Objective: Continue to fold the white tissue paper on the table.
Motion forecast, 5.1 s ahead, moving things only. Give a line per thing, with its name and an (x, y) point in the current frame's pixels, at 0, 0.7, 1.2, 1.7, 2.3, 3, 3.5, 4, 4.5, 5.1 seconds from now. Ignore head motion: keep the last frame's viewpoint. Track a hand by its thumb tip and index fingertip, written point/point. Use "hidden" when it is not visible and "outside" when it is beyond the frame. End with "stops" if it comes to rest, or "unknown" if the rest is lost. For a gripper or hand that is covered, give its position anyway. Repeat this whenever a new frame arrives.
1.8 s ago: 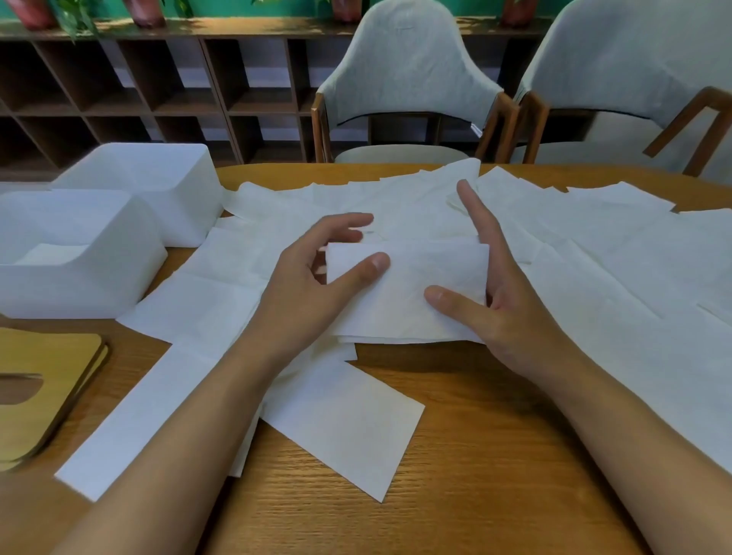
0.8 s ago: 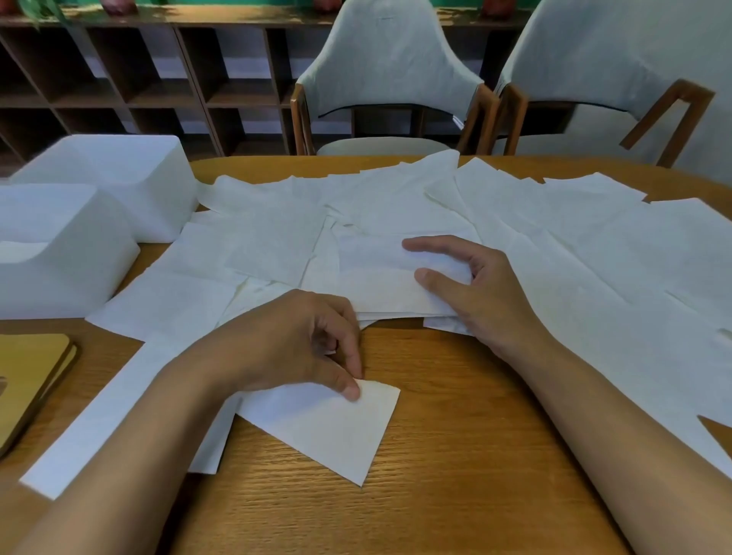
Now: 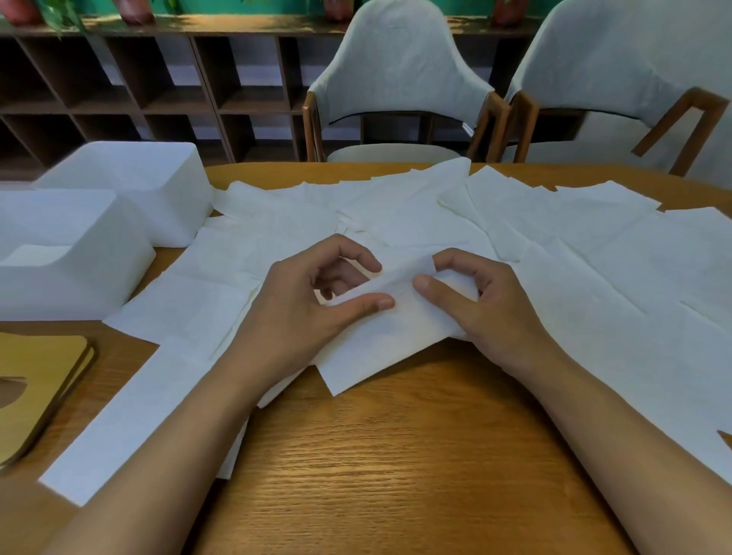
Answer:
stack of folded white tissues: (412, 259) (404, 270) (398, 285) (437, 254) (432, 255) (426, 260) (476, 241) (394, 296) (395, 299) (398, 284)
white tissue sheet: hidden hidden hidden (375, 313) (367, 311) (375, 326) (397, 273) (391, 300) hidden hidden
left hand: (388, 299)/(373, 272) (383, 292)/(372, 256) (362, 266)/(355, 226) (388, 326)/(379, 302) (371, 317)/(365, 318) (384, 287)/(387, 291) (387, 285)/(394, 271) (371, 279)/(370, 260) (380, 279)/(374, 256) (375, 276)/(351, 210)
right hand: (419, 277)/(418, 274) (395, 301)/(417, 214) (420, 282)/(402, 261) (459, 254)/(444, 228) (455, 256)/(439, 231) (404, 310)/(399, 275) (441, 258)/(440, 244) (399, 295)/(411, 227) (406, 283)/(431, 204) (422, 276)/(409, 235)

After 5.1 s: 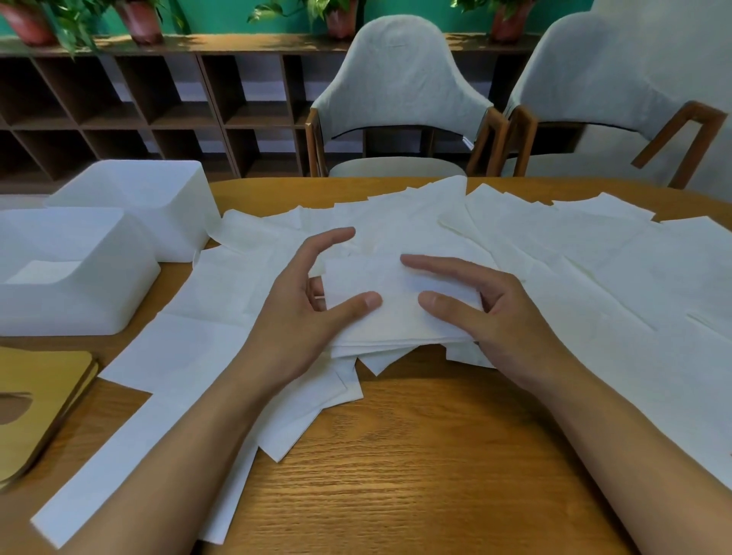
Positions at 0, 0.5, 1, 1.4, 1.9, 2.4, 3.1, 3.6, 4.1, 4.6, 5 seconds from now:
stack of folded white tissues: (398, 301) (426, 280) (434, 275) (446, 272) (444, 269) (433, 260) (390, 311) (405, 292) (401, 297) (432, 269) (430, 271)
white tissue sheet: hidden (319, 284) (336, 285) (362, 285) (348, 287) (375, 319) (384, 320) hidden hidden hidden hidden
left hand: (375, 293)/(352, 228) (337, 301)/(321, 268) (319, 264)/(331, 262) (369, 301)/(365, 304) (324, 276)/(331, 272) (350, 285)/(356, 282) (367, 282)/(361, 265) (352, 284)/(360, 263) (354, 285)/(357, 248) (349, 314)/(343, 279) (367, 344)/(348, 295)
right hand: (421, 294)/(408, 254) (446, 276)/(439, 245) (456, 268)/(449, 239) (466, 256)/(454, 236) (466, 260)/(456, 232) (427, 284)/(407, 278) (401, 300)/(418, 228) (427, 272)/(467, 198) (423, 294)/(410, 266) (457, 268)/(448, 237) (454, 270)/(443, 243)

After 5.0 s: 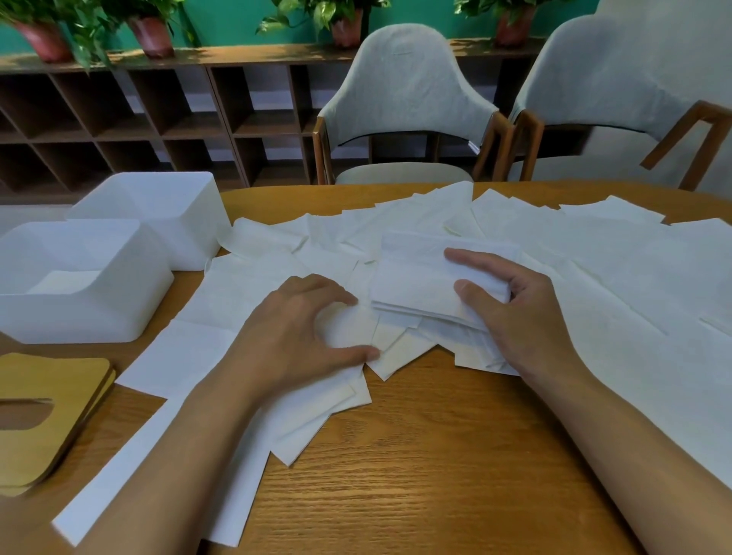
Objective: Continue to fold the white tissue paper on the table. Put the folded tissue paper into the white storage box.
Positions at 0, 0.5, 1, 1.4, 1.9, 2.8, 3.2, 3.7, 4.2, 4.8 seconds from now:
stack of folded white tissues: (438, 278) (440, 276) (440, 287) (398, 313) (402, 312) (165, 252) (12, 219) (35, 257) (37, 274) (37, 274)
white tissue sheet: (347, 327) (353, 327) (399, 312) (395, 312) hidden hidden hidden hidden hidden hidden
left hand: (376, 350)/(357, 302) (366, 332)/(366, 328) (349, 293)/(353, 301) (372, 294)/(372, 297) (370, 285)/(350, 256) (129, 243)/(139, 208) outside (9, 245)/(5, 231) (43, 228)/(54, 211) (386, 282)/(386, 253)
right hand: (462, 277)/(450, 250) (461, 275)/(451, 248) (449, 290)/(422, 282) (414, 305)/(417, 256) (421, 296)/(451, 220) (220, 261)/(212, 211) (84, 229)/(100, 190) (72, 260)/(92, 228) (87, 247)/(105, 203) (420, 286)/(426, 238)

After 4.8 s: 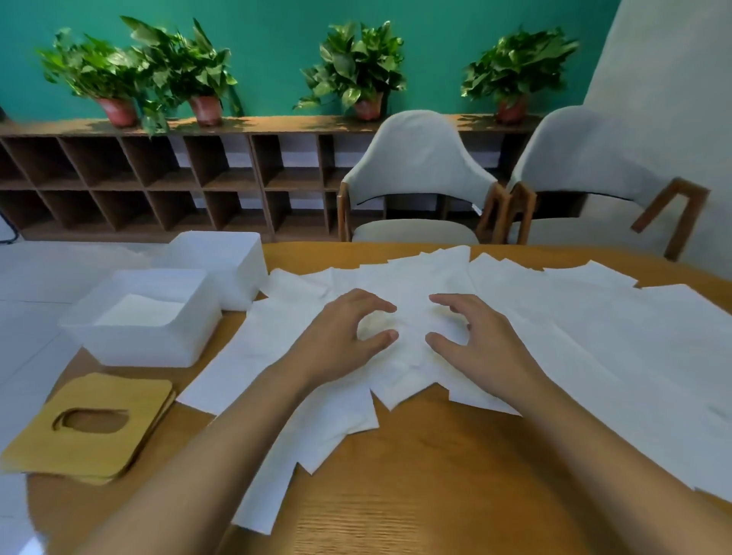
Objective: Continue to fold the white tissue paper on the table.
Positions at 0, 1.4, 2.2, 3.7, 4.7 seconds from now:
stack of folded white tissues: hidden (468, 362) (516, 315) (535, 299) (498, 359)
white tissue sheet: hidden hidden (521, 378) (507, 388) (492, 365)
left hand: (397, 329)/(398, 306) (463, 354)/(462, 349) (520, 393)/(508, 361) (488, 340)/(496, 382) (481, 340)/(477, 330)
right hand: (424, 333)/(429, 295) (493, 346)/(492, 320) (538, 321)/(529, 304) (555, 310)/(542, 297) (510, 354)/(506, 316)

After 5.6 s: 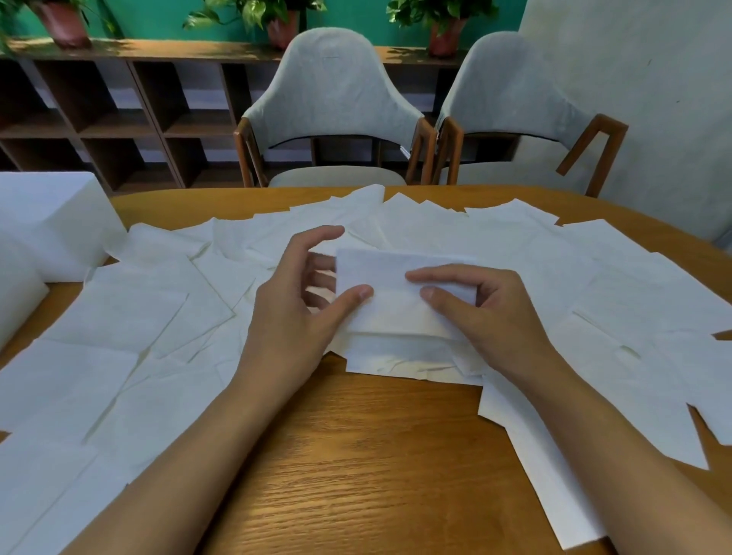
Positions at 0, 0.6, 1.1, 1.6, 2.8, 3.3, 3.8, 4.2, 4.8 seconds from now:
stack of folded white tissues: (405, 294) (428, 275) (420, 280) (408, 274) (391, 306) (385, 326) (396, 294) (427, 268) (414, 268)
white tissue sheet: hidden (395, 335) (400, 339) (388, 307) (374, 334) (377, 337) hidden hidden hidden
white tissue sheet: hidden hidden hidden hidden hidden hidden hidden (400, 339) (387, 311)
left hand: (369, 290)/(340, 236) (402, 352)/(405, 343) (389, 343)/(395, 342) (351, 285)/(358, 295) (376, 302)/(384, 292) (383, 306)/(380, 272) (367, 287)/(338, 223) (408, 364)/(399, 328) (376, 299)/(381, 307)
right hand: (427, 285)/(414, 272) (453, 269)/(439, 258) (447, 273)/(429, 260) (429, 298)/(404, 276) (386, 332)/(388, 270) (390, 307)/(408, 237) (414, 293)/(401, 268) (446, 269)/(438, 248) (438, 264)/(417, 262)

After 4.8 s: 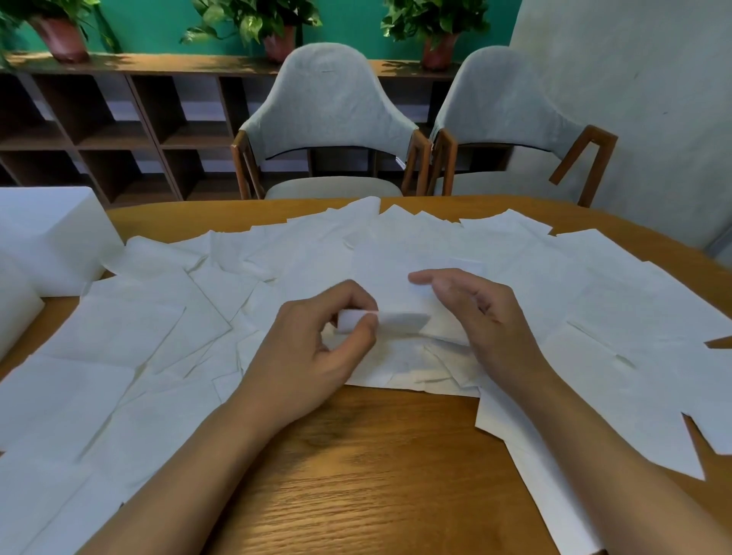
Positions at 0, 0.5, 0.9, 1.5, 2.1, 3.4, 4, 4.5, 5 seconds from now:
stack of folded white tissues: (409, 280) (453, 313) (392, 338) (392, 317) (442, 270) (463, 307) (423, 319) (437, 310) (457, 284)
white tissue sheet: (383, 324) (388, 311) (371, 352) hidden hidden hidden hidden hidden hidden
white tissue sheet: hidden hidden hidden hidden (419, 356) (417, 338) (421, 322) hidden hidden
left hand: (372, 312)/(377, 320) (369, 310)/(366, 285) (373, 321)/(379, 293) (362, 298)/(353, 254) (416, 359)/(429, 328) (397, 298)/(399, 298) (392, 294)/(392, 293) (405, 307)/(374, 247) (494, 435)/(495, 391)
right hand: (433, 277)/(413, 275) (434, 293)/(427, 279) (380, 341)/(382, 289) (410, 295)/(436, 230) (463, 269)/(455, 250) (452, 316)/(448, 301) (439, 309)/(467, 238) (455, 308)/(442, 278) (484, 283)/(472, 258)

